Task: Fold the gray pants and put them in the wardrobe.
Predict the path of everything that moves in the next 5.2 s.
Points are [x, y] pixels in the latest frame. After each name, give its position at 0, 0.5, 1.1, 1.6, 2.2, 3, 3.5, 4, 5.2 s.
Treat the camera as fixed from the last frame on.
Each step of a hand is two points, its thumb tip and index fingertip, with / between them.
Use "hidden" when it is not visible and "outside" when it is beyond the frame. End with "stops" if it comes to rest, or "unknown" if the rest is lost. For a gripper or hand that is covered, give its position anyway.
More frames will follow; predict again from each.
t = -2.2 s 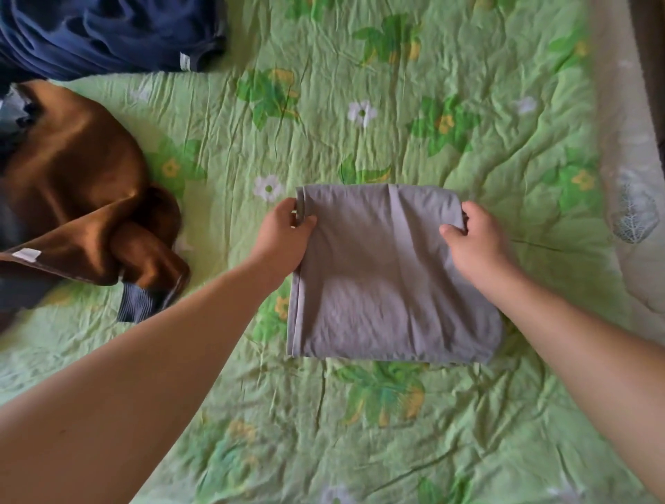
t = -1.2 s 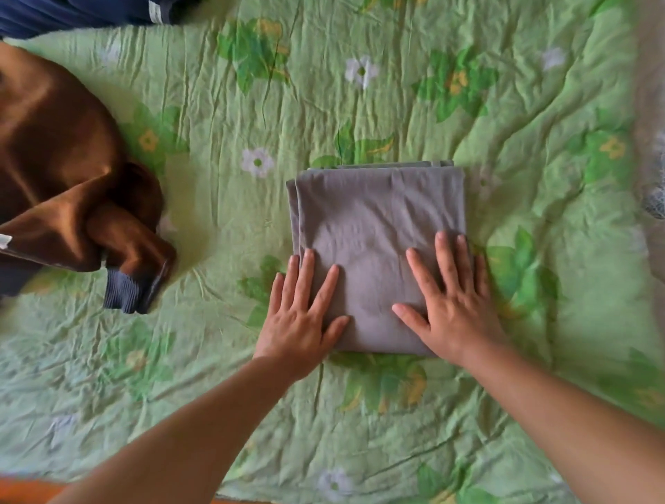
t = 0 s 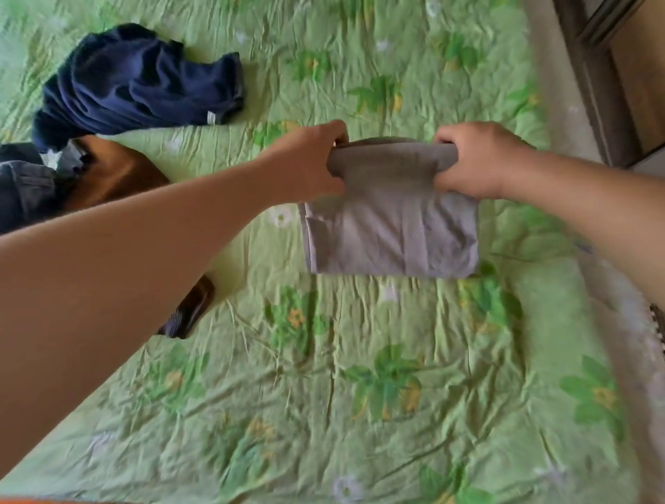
gray pants: [392, 210] [381, 270] [379, 265] [379, 264] [378, 269] [456, 327] hidden hidden hidden
left hand: [338, 182]/[340, 154] [328, 345]/[332, 318] [360, 280]/[358, 249] [362, 247]/[356, 214] [335, 267]/[340, 240] [319, 337]/[363, 196] unknown
right hand: [435, 181]/[443, 165] [408, 357]/[418, 341] [370, 282]/[381, 245] [381, 254]/[392, 220] [408, 282]/[409, 247] [569, 393]/[565, 257] unknown

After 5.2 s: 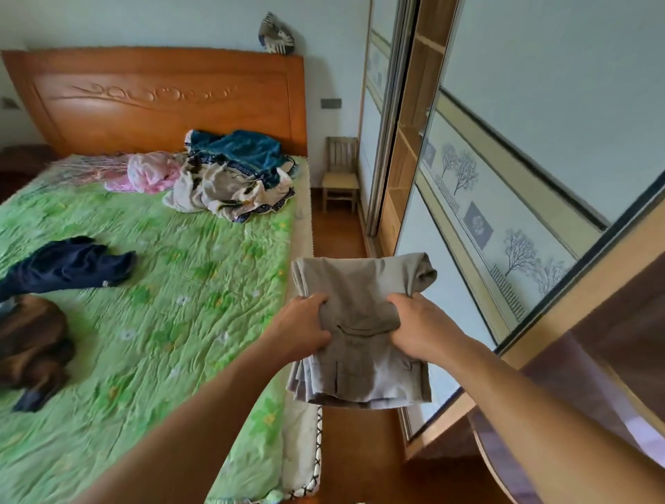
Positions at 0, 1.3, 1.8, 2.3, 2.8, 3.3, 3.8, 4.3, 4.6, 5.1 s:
gray pants: [361, 330] [354, 176] [352, 130] [356, 77] [391, 15] [470, 23] [493, 43] [508, 37] [528, 37] [548, 37]
left hand: [327, 334]/[327, 297] [336, 180]/[335, 168] [338, 134]/[338, 124] [344, 76]/[346, 70] [385, 0]/outside [463, 3]/outside [486, 30]/[496, 33] [484, 52]/[510, 42] [503, 52]/[527, 43] [521, 53]/[545, 45]
right hand: [393, 327]/[387, 306] [370, 177]/[368, 169] [362, 132]/[364, 128] [369, 74]/[370, 73] [408, 6]/[411, 7] [487, 10]/[495, 11] [502, 33]/[513, 37] [481, 46]/[510, 45] [502, 46]/[533, 42] [520, 47]/[555, 43]

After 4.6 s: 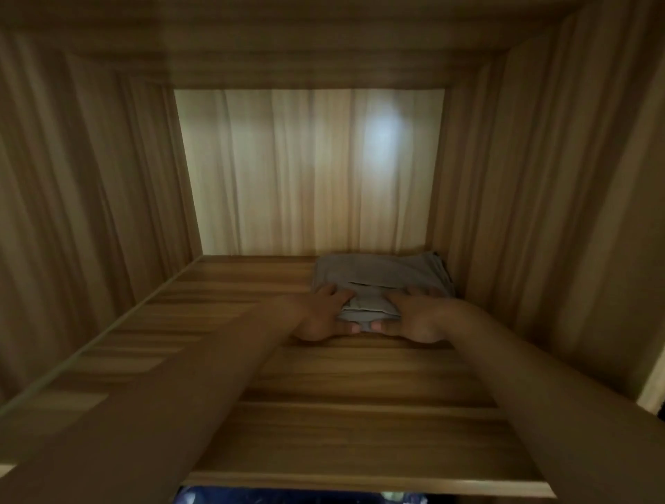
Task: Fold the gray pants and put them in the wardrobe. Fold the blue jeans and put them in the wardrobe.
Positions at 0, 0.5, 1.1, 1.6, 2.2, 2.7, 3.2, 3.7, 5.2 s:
gray pants: [379, 286] [375, 269] [378, 273] [382, 279] [382, 279] hidden hidden hidden hidden
left hand: [360, 325]/[355, 287] [361, 304]/[354, 274] [350, 317]/[347, 284] [304, 422]/[289, 392] outside outside unknown
right hand: [368, 323]/[383, 287] [366, 301]/[383, 271] [384, 313]/[391, 283] [378, 413]/[404, 411] outside outside unknown

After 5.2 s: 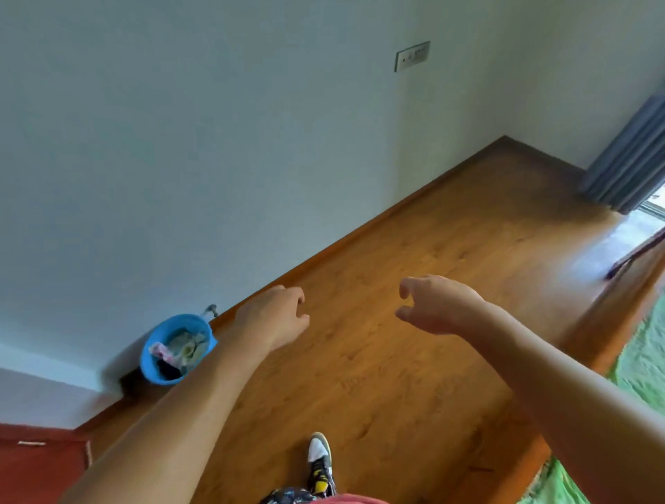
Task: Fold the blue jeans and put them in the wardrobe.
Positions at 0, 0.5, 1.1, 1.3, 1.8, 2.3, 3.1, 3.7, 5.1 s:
left hand: [308, 308]/[304, 292] [409, 238]/[411, 227] [601, 198]/[603, 190] [664, 200]/outside outside outside outside outside outside
right hand: [395, 307]/[400, 293] [481, 261]/[493, 259] outside outside outside outside outside outside outside

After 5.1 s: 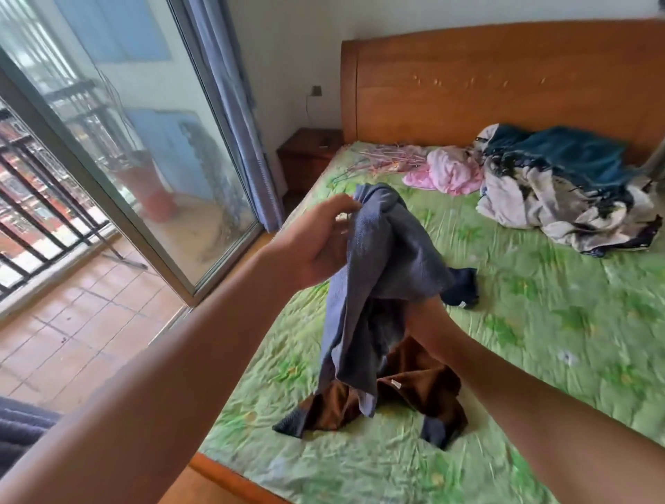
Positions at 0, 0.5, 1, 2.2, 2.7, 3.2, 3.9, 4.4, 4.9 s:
blue jeans: [376, 275] [389, 296] [404, 321] [412, 336] [394, 361] [437, 382] [618, 467] outside outside

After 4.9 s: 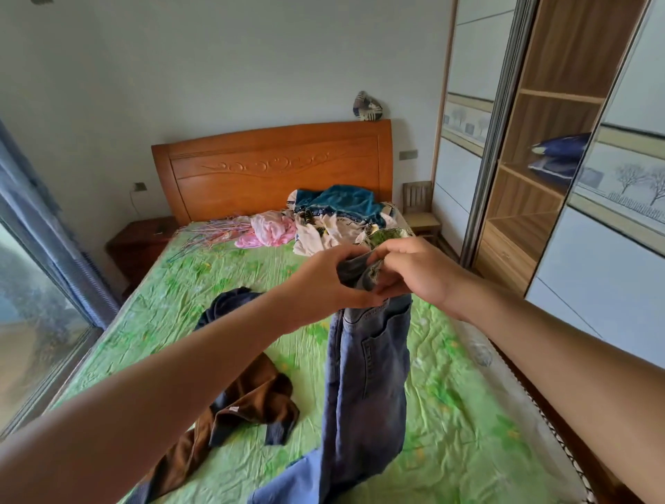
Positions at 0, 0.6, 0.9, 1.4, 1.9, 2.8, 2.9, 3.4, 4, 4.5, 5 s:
blue jeans: [366, 374] [324, 380] [314, 380] [323, 346] [327, 366] [291, 311] [293, 310] [321, 321] [338, 314] [334, 296] [333, 313]
left hand: [376, 302]/[381, 263] [297, 296]/[328, 282] [275, 289]/[306, 273] [240, 214]/[251, 169] [315, 258]/[307, 235] [239, 168]/[219, 137] [234, 172]/[212, 142] [309, 181]/[283, 146] [241, 168]/[219, 133] [295, 217]/[286, 198] [308, 282]/[306, 269]
right hand: [387, 267]/[367, 272] [392, 314]/[374, 289] [367, 316]/[379, 305] [357, 220]/[363, 189] [349, 308]/[350, 273] [378, 289]/[362, 279] [379, 293]/[364, 281] [335, 189]/[336, 163] [361, 174]/[351, 146] [357, 216]/[359, 207] [359, 275]/[363, 274]

